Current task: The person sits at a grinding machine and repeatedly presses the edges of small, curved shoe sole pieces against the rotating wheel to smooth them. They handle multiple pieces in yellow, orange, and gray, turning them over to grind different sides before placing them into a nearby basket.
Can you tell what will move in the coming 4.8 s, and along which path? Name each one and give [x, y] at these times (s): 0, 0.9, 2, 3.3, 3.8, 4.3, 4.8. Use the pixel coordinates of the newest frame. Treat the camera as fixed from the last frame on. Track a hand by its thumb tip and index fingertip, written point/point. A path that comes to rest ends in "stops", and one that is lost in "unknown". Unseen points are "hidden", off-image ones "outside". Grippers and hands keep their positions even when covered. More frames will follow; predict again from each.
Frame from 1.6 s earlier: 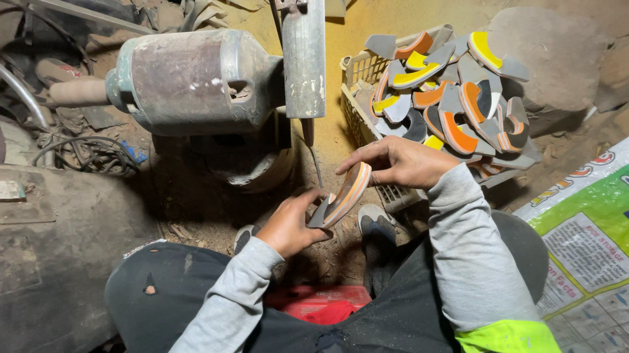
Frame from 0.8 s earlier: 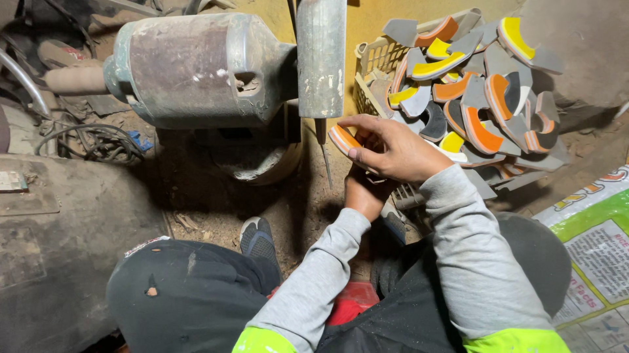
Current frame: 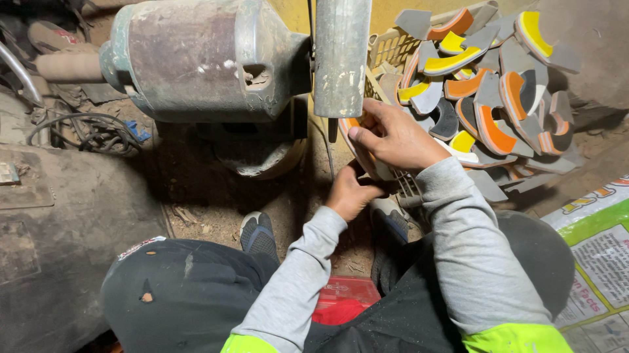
curved orange and gray sole piece: [360, 150] [352, 146] [363, 154] [360, 145] [354, 140] [356, 132] [367, 177]
left hand: [386, 190]/[385, 167] [354, 153]/[363, 156] [401, 189]/[411, 173] [392, 177]/[397, 170] [357, 159]/[369, 156] [354, 141]/[363, 148] [415, 210]/[417, 207]
right hand: [351, 133]/[360, 126] [349, 109]/[359, 94] [354, 131]/[364, 115] [353, 119]/[359, 94] [353, 99]/[375, 81] [350, 83]/[377, 64] [364, 162]/[355, 142]

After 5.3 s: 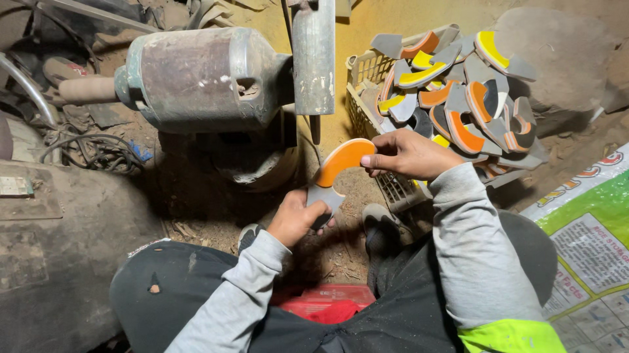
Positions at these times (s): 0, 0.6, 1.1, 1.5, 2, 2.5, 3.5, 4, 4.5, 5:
curved orange and gray sole piece: [332, 169] [335, 163] [334, 148] [332, 138] [332, 138] [330, 137] [319, 153] [326, 152] [330, 136] [329, 138]
left hand: [325, 206]/[331, 212] [321, 191]/[341, 192] [333, 179]/[321, 163] [323, 167]/[317, 158] [326, 164]/[319, 160] [326, 165]/[318, 161] [294, 181]/[296, 179] [307, 195]/[300, 167] [324, 171]/[319, 164] [323, 171]/[318, 162]
right hand: [363, 164]/[367, 169] [356, 160]/[355, 132] [347, 146]/[358, 113] [341, 138]/[354, 101] [341, 134]/[352, 100] [339, 132]/[350, 99] [327, 146]/[341, 121] [334, 150]/[346, 124] [339, 135]/[348, 92] [336, 133]/[347, 92]

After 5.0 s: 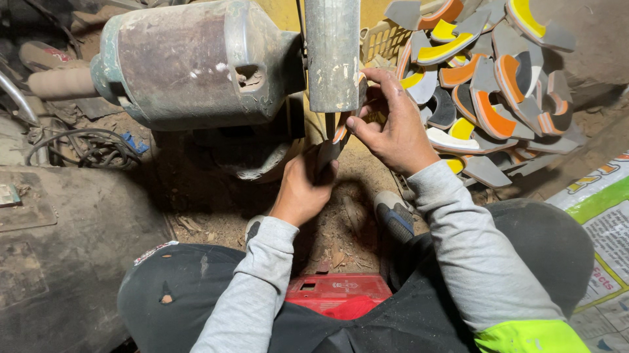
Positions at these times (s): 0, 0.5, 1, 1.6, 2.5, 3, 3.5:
curved orange and gray sole piece: [341, 127] [336, 133] [328, 142] [323, 152] [342, 128] stops
left hand: [335, 164]/[329, 154] [320, 171]/[316, 161] [298, 176]/[299, 180] [298, 181]/[293, 182] [336, 163]/[327, 152] stops
right hand: [350, 122]/[362, 74] [344, 128]/[360, 84] [336, 142]/[352, 110] [331, 154]/[347, 131] [354, 120]/[364, 76] [358, 119]/[365, 78] [359, 121]/[370, 76]

